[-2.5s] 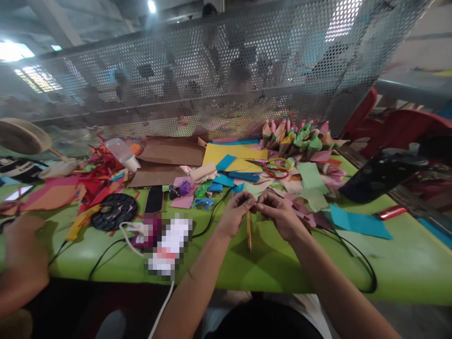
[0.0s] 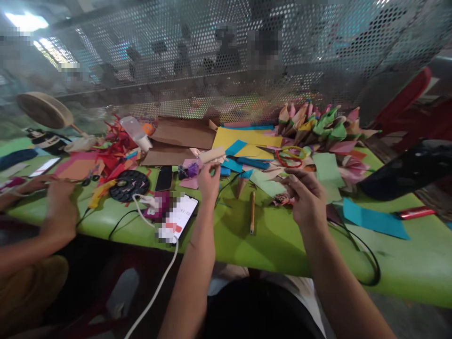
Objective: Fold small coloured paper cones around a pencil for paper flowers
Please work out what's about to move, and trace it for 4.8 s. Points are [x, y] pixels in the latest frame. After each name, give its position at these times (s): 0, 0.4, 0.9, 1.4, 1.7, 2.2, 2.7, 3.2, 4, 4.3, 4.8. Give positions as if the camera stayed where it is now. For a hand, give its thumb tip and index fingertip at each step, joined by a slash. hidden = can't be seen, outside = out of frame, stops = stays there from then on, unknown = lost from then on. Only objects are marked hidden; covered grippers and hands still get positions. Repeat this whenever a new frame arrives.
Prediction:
small blue plastic packet: [212, 184] [212, 184] [212, 184] [222, 173] [243, 174] [259, 183] [261, 183] [229, 170] [217, 181] [214, 184] [214, 184]
left hand: [218, 167]/[220, 165] [212, 177]/[210, 178] [215, 188]/[213, 181] [224, 175]/[223, 173] [245, 178]/[244, 177] [258, 187]/[259, 186] [261, 186]/[258, 185] [236, 171]/[232, 170] [214, 176]/[215, 173] [197, 167]/[188, 165] [197, 165]/[190, 159]
right hand: [288, 176]/[286, 172] [287, 177]/[284, 173] [285, 178]/[283, 174] [278, 180]/[276, 176] [266, 186]/[264, 177] [261, 186]/[262, 179] [264, 184]/[263, 184] [272, 182]/[275, 173] [273, 184]/[274, 177] [272, 184]/[272, 178] [271, 184]/[270, 177]

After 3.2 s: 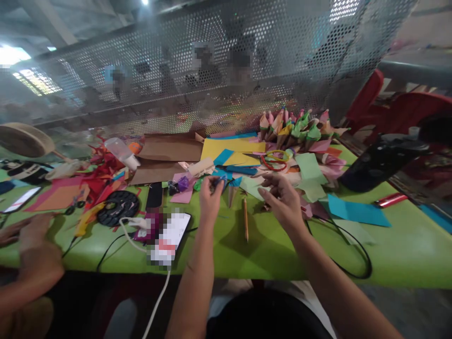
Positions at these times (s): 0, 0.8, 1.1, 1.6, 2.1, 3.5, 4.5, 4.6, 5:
small blue plastic packet: [218, 182] [209, 193] [206, 196] stops
small purple plastic packet: [183, 183] [183, 183] [186, 180] [185, 177] [239, 172] [247, 186] [248, 185] [248, 185] [246, 191]
left hand: [224, 181]/[221, 181] [206, 188]/[206, 185] [188, 182]/[179, 180] [187, 179]/[180, 174] [239, 173]/[237, 168] [254, 184]/[251, 184] [253, 186]/[250, 184] [253, 185]/[251, 185] [251, 188]/[248, 187]
right hand: [259, 189]/[261, 180] [261, 191]/[261, 184] [260, 191]/[260, 185] [259, 191]/[257, 184] [248, 182]/[249, 170] [250, 184]/[250, 181] [252, 181]/[252, 183] [252, 181]/[253, 183] [251, 184]/[247, 181]

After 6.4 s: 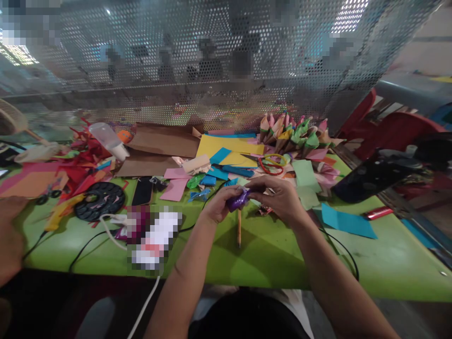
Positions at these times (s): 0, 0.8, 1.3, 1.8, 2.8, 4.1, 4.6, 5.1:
small purple plastic packet: [239, 200] [240, 197] [238, 198] [202, 182] hidden [183, 197] stops
small clear packet with black contents: [159, 184] [159, 184] [159, 184] [159, 184] [185, 160] [244, 185] [249, 187] [250, 188]
left hand: [244, 191]/[243, 192] [250, 195]/[244, 193] [248, 198]/[245, 195] [208, 180]/[207, 179] [185, 164]/[184, 159] [249, 187]/[244, 178] [251, 188]/[248, 181] [252, 188]/[248, 181]
right hand: [247, 194]/[244, 190] [247, 189]/[249, 192] [255, 185]/[259, 184] [264, 185]/[267, 177] [264, 185]/[259, 186] [251, 186]/[246, 181] [257, 181]/[257, 186] [254, 181]/[255, 186]

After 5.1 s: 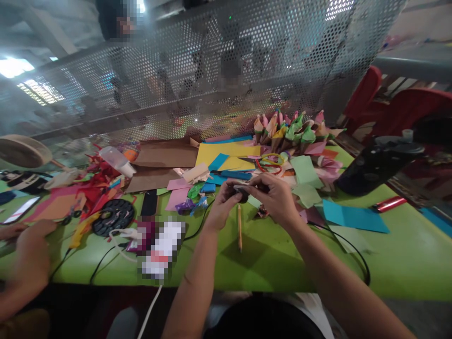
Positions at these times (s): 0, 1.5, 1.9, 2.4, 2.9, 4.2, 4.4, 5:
small clear packet with black contents: [242, 194] [237, 196] [240, 200] [238, 199] [237, 198] [237, 196] [238, 196] [213, 188]
right hand: [246, 186]/[248, 190] [243, 189]/[243, 189] [245, 192]/[247, 194] [243, 192]/[245, 194] [244, 191]/[243, 193] [244, 188]/[245, 190] [245, 188]/[247, 191] [245, 185]/[244, 180]

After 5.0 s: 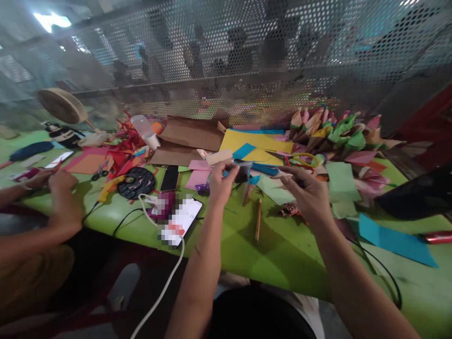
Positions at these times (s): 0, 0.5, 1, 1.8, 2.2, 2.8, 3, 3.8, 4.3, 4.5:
small blue plastic packet: [222, 188] [222, 188] [222, 188] [257, 186] [268, 185] [264, 185] stops
small clear packet with black contents: [242, 173] [222, 177] [203, 180] stops
left hand: [236, 166]/[235, 169] [206, 174]/[205, 167] [223, 190]/[222, 188] [255, 182]/[253, 177] [269, 195]/[263, 180] [265, 182]/[269, 175] [264, 183]/[268, 175] [262, 180]/[269, 174] [268, 183]/[274, 180] [264, 179]/[268, 175]
right hand: [279, 177]/[276, 172] [281, 177]/[276, 174] [280, 180]/[275, 174] [264, 185]/[261, 181] [265, 184]/[271, 188] [271, 184]/[272, 174] [275, 182]/[273, 178] [273, 184]/[270, 181] [264, 191]/[259, 188] [271, 184]/[269, 178]

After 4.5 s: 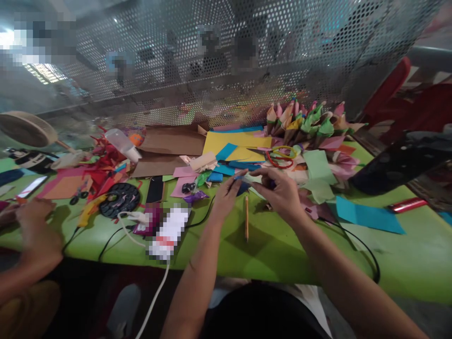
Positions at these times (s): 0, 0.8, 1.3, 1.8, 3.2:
left hand: [243, 179]/[249, 174] [243, 181]/[240, 182] stops
right hand: [251, 183]/[249, 177] [250, 183]/[252, 185] [251, 183]/[252, 185] [252, 183]/[253, 186] [251, 182]/[249, 182]

